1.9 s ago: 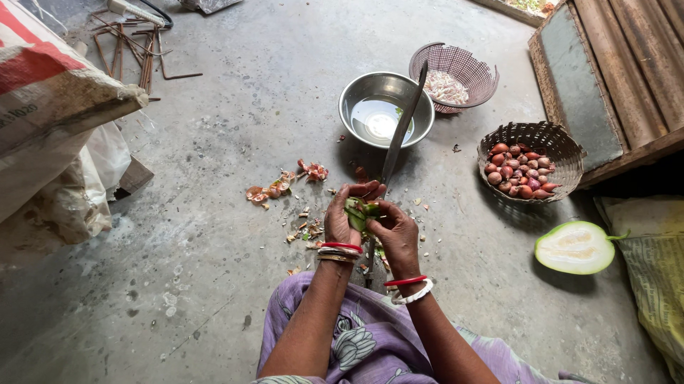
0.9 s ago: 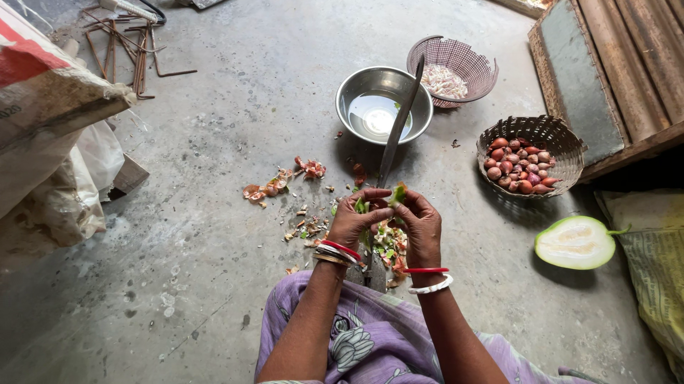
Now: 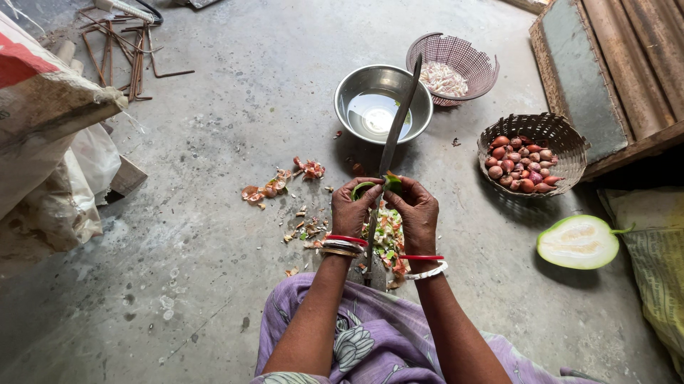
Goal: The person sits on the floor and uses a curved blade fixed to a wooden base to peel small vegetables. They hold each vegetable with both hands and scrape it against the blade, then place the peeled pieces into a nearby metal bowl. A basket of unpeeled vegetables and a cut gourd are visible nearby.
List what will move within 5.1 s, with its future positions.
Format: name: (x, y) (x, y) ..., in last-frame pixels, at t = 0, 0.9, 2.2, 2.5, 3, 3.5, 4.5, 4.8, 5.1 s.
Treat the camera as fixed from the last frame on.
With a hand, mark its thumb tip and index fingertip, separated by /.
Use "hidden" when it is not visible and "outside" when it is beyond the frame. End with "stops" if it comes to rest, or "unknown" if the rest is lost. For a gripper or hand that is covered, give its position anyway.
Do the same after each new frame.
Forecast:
left hand: (380, 188)/(380, 181) (361, 187)/(363, 187) (364, 184)/(364, 183) (373, 190)/(372, 185) (378, 189)/(379, 185) stops
right hand: (386, 193)/(393, 178) (401, 199)/(393, 189) (399, 196)/(393, 191) (387, 200)/(390, 192) (392, 191)/(395, 183) (390, 191)/(389, 181) stops

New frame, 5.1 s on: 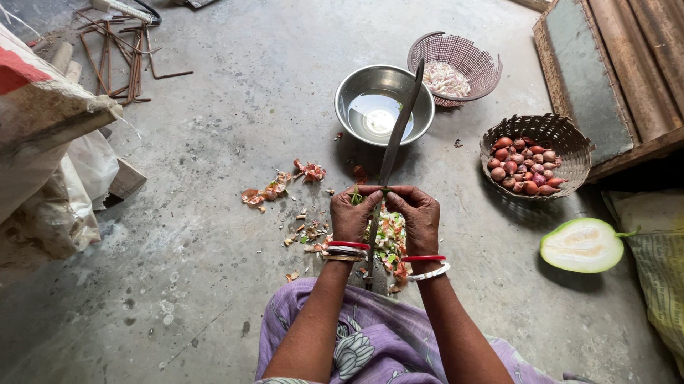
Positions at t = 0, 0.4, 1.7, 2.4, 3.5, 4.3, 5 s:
left hand: (381, 193)/(380, 188) (376, 200)/(375, 194) (382, 192)/(380, 185) (379, 196)/(378, 190) (351, 188)/(372, 200) (376, 185)/(375, 189) (377, 191)/(372, 196)
right hand: (390, 196)/(390, 189) (389, 205)/(389, 197) (393, 192)/(393, 186) (388, 196)/(388, 191) (382, 213)/(381, 207) (389, 199)/(387, 193) (384, 206)/(385, 199)

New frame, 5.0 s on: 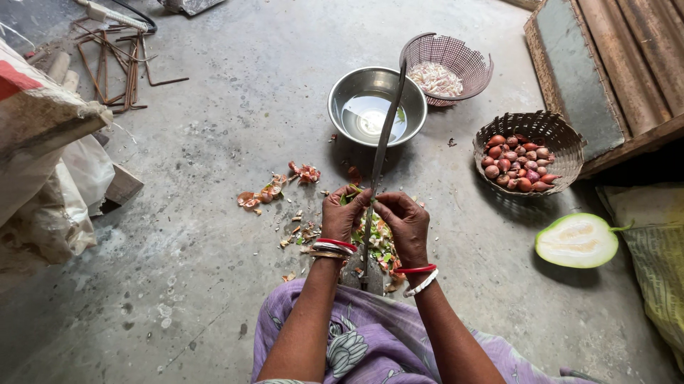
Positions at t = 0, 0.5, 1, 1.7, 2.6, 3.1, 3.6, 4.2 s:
right hand: (376, 205)/(377, 198) (382, 193)/(380, 187) (385, 192)/(382, 185) (381, 207)/(379, 199) (380, 195)/(379, 191) (379, 208)/(381, 197) (379, 197)/(378, 191) (380, 203)/(378, 199)

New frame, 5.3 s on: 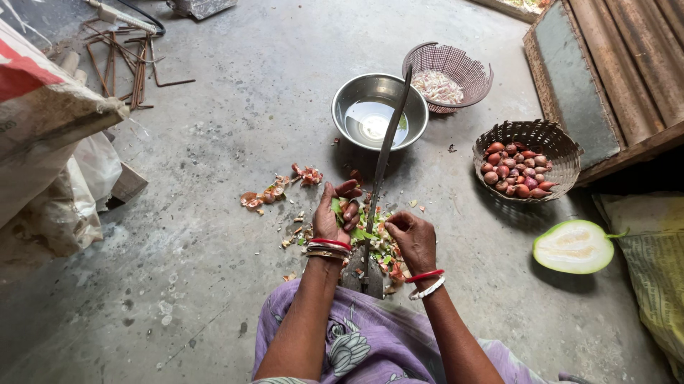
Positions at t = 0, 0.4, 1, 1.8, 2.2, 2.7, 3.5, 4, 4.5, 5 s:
green vegetable peel pieces: (341, 213) (338, 213) (357, 208) (371, 193) (369, 193) (374, 195) (375, 191) (366, 199) (369, 206) (377, 198)
left hand: (325, 183)/(352, 183) (315, 186)/(347, 180) (323, 188)/(355, 190) (357, 191)/(363, 186) (361, 196)/(362, 189) (367, 201)/(367, 190) (364, 190)/(362, 181) (355, 198)/(353, 192) (365, 201)/(368, 196) (373, 196)/(372, 188)
right hand: (385, 224)/(386, 222) (365, 229)/(369, 223) (378, 221)/(378, 214) (389, 196)/(391, 183) (389, 198)/(390, 190) (388, 200)/(392, 190) (394, 191)/(392, 186) (398, 206)/(398, 198) (377, 206)/(384, 201) (391, 198)/(389, 190)

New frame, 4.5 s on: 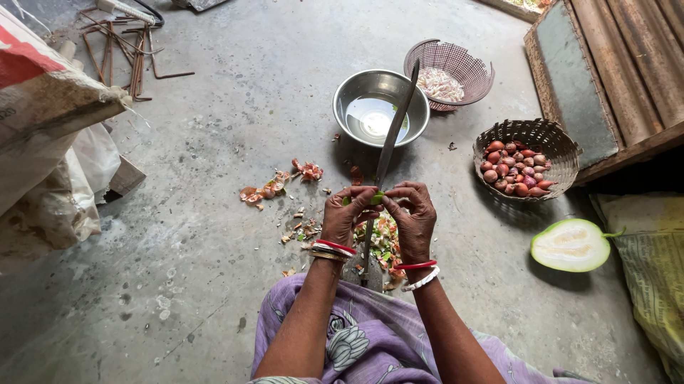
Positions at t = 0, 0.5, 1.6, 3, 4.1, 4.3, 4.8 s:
right hand: (381, 198)/(388, 194) (395, 191)/(393, 183) (383, 197)/(386, 191) (470, 258)/(501, 216) (390, 198)/(389, 186) (388, 190)/(387, 184) (392, 200)/(392, 184)

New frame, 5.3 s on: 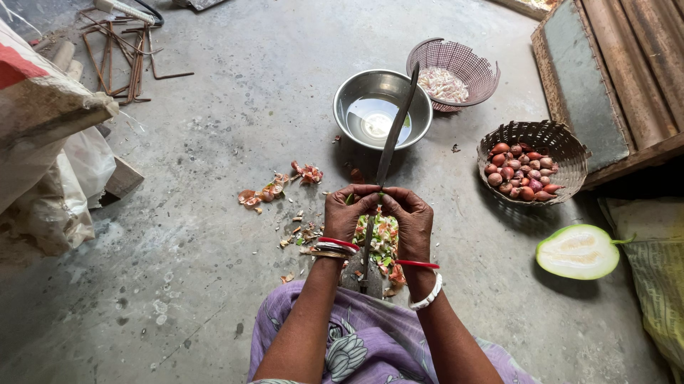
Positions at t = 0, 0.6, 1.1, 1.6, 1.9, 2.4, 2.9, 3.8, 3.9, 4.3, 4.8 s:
green vegetable peel pieces: (376, 196) (362, 203) (374, 194) (368, 193) (369, 193) (370, 206) (361, 207) (346, 208) (340, 211) (345, 223) (376, 214)
left hand: (377, 196)/(376, 187) (374, 200)/(372, 195) (377, 197)/(377, 189) (380, 191)/(380, 184) (378, 191)/(376, 185) (369, 206)/(371, 199) (372, 205)/(372, 198) (332, 186)/(355, 186) (324, 189)/(350, 186) (333, 198)/(363, 197) (360, 201)/(370, 197)
right hand: (384, 198)/(385, 190) (389, 215)/(389, 199) (388, 199)/(389, 191) (387, 194)/(387, 186) (384, 194)/(386, 188) (379, 219)/(378, 208) (379, 210)/(381, 201) (396, 215)/(391, 211) (387, 218)/(392, 200) (349, 238)/(344, 225) (389, 214)/(387, 202)

